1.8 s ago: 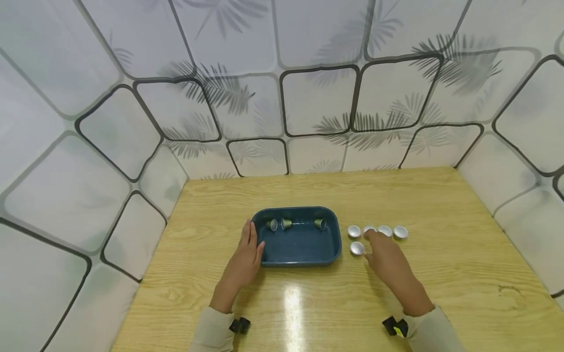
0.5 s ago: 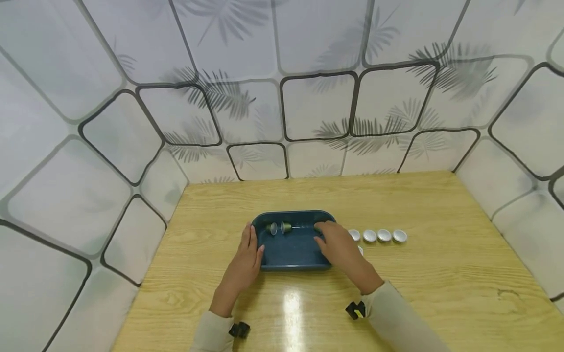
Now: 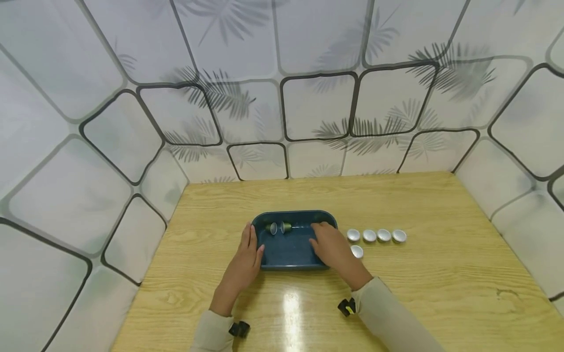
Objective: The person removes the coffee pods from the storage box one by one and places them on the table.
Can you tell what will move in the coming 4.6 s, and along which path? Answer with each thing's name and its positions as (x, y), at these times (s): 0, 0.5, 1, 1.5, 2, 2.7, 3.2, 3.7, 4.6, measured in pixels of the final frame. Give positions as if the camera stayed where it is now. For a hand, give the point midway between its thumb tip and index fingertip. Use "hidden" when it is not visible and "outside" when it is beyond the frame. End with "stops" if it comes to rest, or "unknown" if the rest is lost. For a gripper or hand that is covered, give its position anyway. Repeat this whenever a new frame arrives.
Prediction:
green coffee pod with silver lid: hidden hidden hidden (307, 234) (302, 235) (300, 238) (299, 239) (301, 244) (304, 241)
right hand: (310, 233) (311, 230) (312, 235) (309, 237) (307, 237) (294, 235) (297, 242) (298, 245) (302, 241)

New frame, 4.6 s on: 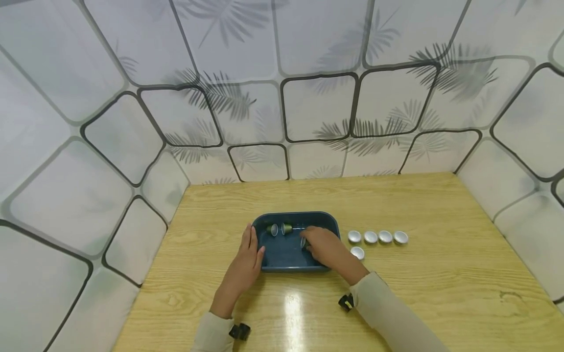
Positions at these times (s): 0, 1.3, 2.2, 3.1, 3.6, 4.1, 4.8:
green coffee pod with silver lid: (305, 242) (316, 248) (331, 252) (353, 256) (369, 254) (376, 254) (374, 256)
right hand: (303, 242) (315, 248) (329, 253) (351, 257) (367, 255) (374, 255) (375, 258)

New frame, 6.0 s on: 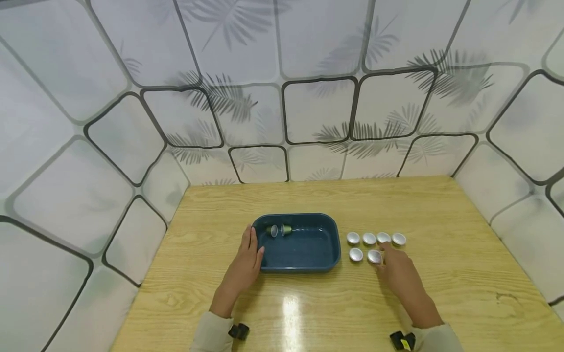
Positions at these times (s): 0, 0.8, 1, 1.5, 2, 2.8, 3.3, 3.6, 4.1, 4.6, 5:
green coffee pod with silver lid: (285, 230) (285, 230) (285, 230) (285, 230) (285, 230) (284, 229) (284, 230) (285, 233) (286, 238) (288, 243) (294, 240)
right hand: (377, 258) (353, 244) (340, 242) (314, 241) (298, 236) (288, 231) (286, 236) (286, 238) (289, 240) (288, 243) (293, 240)

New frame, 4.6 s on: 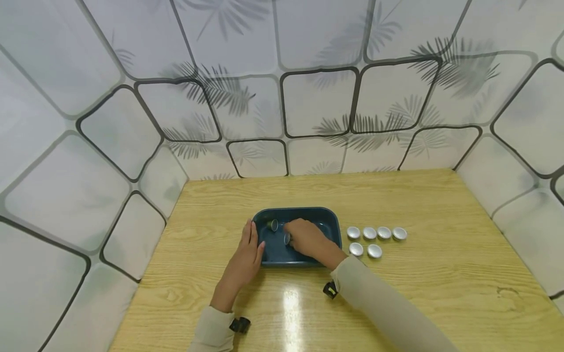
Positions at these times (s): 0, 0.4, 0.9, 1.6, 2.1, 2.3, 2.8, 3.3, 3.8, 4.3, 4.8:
green coffee pod with silver lid: (287, 239) (294, 236) (306, 236) (323, 241) (332, 246) (337, 248) (353, 251) (370, 249) (382, 252) (392, 250) (391, 253)
right hand: (288, 239) (292, 236) (305, 238) (320, 243) (328, 247) (334, 248) (351, 252) (366, 249) (380, 251) (389, 251) (388, 255)

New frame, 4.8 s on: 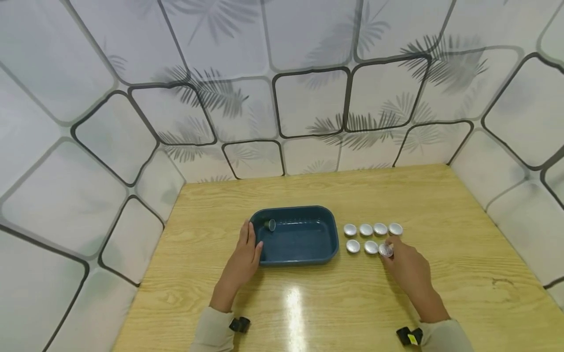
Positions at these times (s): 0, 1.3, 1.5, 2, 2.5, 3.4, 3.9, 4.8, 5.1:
right hand: (383, 251) (390, 254) (392, 250) (375, 237) (348, 229) (306, 231) (292, 228) (275, 225) (272, 227)

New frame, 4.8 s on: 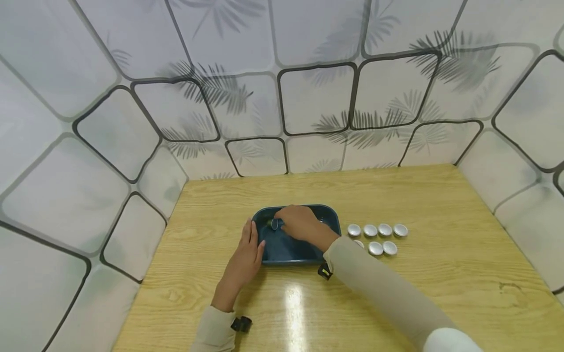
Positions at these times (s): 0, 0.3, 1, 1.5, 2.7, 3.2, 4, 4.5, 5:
green coffee pod with silver lid: (273, 224) (273, 224) hidden hidden hidden (281, 234) hidden hidden hidden
right hand: (278, 224) (276, 225) (278, 232) (274, 229) (277, 238) (280, 232) (282, 237) stops

